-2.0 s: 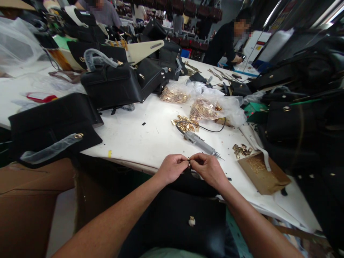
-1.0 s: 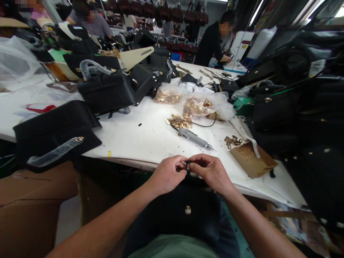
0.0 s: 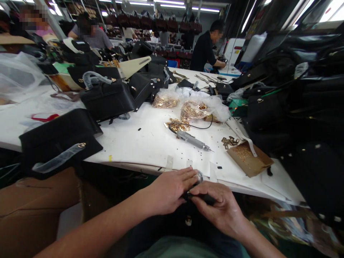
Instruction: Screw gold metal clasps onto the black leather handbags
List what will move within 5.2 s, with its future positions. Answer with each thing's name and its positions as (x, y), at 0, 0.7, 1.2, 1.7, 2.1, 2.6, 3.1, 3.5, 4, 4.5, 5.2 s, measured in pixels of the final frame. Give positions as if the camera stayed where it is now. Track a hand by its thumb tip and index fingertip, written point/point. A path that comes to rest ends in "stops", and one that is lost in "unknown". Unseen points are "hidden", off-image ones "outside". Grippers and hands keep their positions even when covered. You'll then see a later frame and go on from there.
black leather handbag: (184, 221) (185, 215) (186, 207) (187, 207) (187, 209) (187, 206) (188, 200) stops
gold metal clasp: (188, 173) (187, 178) (188, 165) stops
left hand: (186, 201)/(203, 181) (193, 192)/(190, 189) (181, 173)/(186, 170) (187, 171)/(187, 171) (187, 171)/(186, 171) (187, 171)/(188, 170) (186, 171)/(188, 169) (187, 175)/(188, 169) (188, 175)/(188, 170) stops
right hand: (194, 198)/(190, 196) (188, 176)/(188, 174) (189, 165)/(188, 162) (190, 164)/(188, 162) (191, 164)/(188, 162) (192, 167)/(189, 164) (191, 166)/(190, 164) (192, 167)/(189, 164) (191, 162)/(190, 161) (188, 157)/(190, 160) (189, 161)/(189, 162)

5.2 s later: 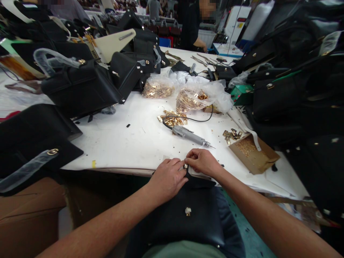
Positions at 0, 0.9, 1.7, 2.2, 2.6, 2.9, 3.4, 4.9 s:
black leather handbag: (186, 210) (186, 211) (193, 194) (193, 196) (189, 201) (183, 209) (184, 211) (184, 205)
gold clasp backing plate: hidden hidden hidden hidden (226, 135) (203, 153) (187, 162) (186, 165)
left hand: (187, 179)/(185, 175) (188, 179)/(186, 175) (183, 176)/(189, 169) (183, 174)/(189, 171) (183, 175)/(189, 171) (184, 178)/(189, 171) stops
right hand: (187, 162)/(187, 162) (189, 160)/(188, 162) (196, 151)/(193, 149) (228, 141)/(228, 139) (229, 137)/(228, 137) (205, 149)/(204, 149) (188, 159)/(188, 162) (191, 162)/(188, 164)

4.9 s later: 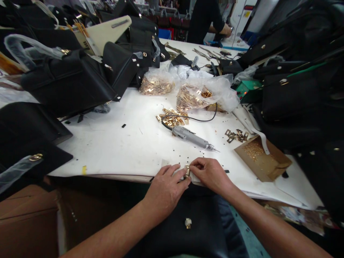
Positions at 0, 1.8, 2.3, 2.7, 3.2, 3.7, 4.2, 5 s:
black leather handbag: (185, 219) hidden hidden hidden (194, 212) (199, 206) (199, 206) (185, 230)
grey electric screwdriver: (192, 138) (192, 138) (191, 138) (191, 139) (269, 118) (245, 108) (243, 110) (219, 150)

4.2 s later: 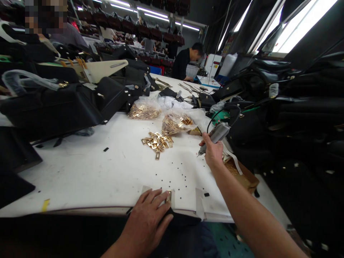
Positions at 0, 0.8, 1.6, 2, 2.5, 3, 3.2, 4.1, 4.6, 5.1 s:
black leather handbag: (178, 239) outside outside outside outside outside outside outside stops
grey electric screwdriver: (214, 137) (195, 170) (194, 172) (198, 171) (195, 166) (194, 169) (191, 169) (195, 168) (202, 166) (184, 172)
left hand: (171, 213)/(174, 206) (174, 218)/(174, 209) (172, 216)/(175, 207) (174, 218)/(174, 207) (173, 217)/(173, 208) (173, 216)/(173, 207) (172, 216)/(173, 205) (173, 209)/(171, 206) (172, 210)/(171, 189) (172, 209)/(170, 187)
right hand: (204, 133)/(205, 138) (177, 176)/(179, 178) (176, 177)/(178, 179) (179, 173)/(181, 177) (175, 168)/(177, 172) (171, 173)/(174, 180) (169, 177)/(172, 185) (171, 175)/(175, 177) (178, 170)/(182, 176) (179, 185)/(183, 176)

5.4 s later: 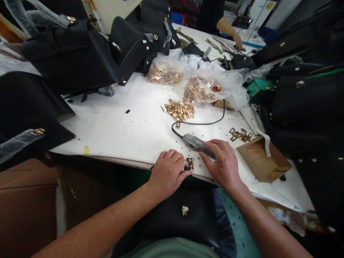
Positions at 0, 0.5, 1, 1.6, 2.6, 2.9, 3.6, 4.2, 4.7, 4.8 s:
left hand: (191, 173)/(186, 168) (190, 172)/(184, 171) (190, 172)/(185, 167) (190, 171)/(188, 165) (190, 170)/(187, 166) (190, 170)/(188, 166) (190, 172)/(190, 167) (187, 173)/(192, 166) (190, 180)/(192, 167) (190, 180)/(192, 168)
right hand: (202, 154)/(202, 145) (191, 160)/(190, 162) (189, 158)/(191, 164) (189, 159)/(190, 162) (192, 158)/(192, 163) (192, 158)/(191, 163) (193, 162)/(191, 162) (192, 161)/(192, 162) (200, 154)/(203, 143) (200, 151)/(201, 141)

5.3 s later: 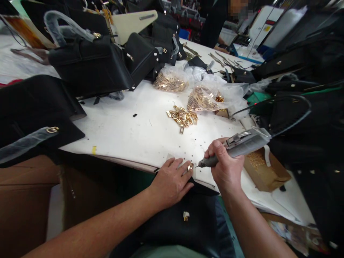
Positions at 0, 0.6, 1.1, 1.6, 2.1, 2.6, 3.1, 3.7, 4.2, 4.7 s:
grey electric screwdriver: (238, 145) (228, 147) (228, 147) (241, 157) (237, 156) (237, 158) (238, 158) (239, 157) (237, 157) (241, 157)
right hand: (214, 141)/(218, 146) (203, 143)/(207, 147) (204, 143)/(208, 147) (214, 152)/(217, 158) (211, 153)/(215, 157) (210, 153)/(214, 158) (211, 153)/(215, 158) (213, 153)/(216, 158) stops

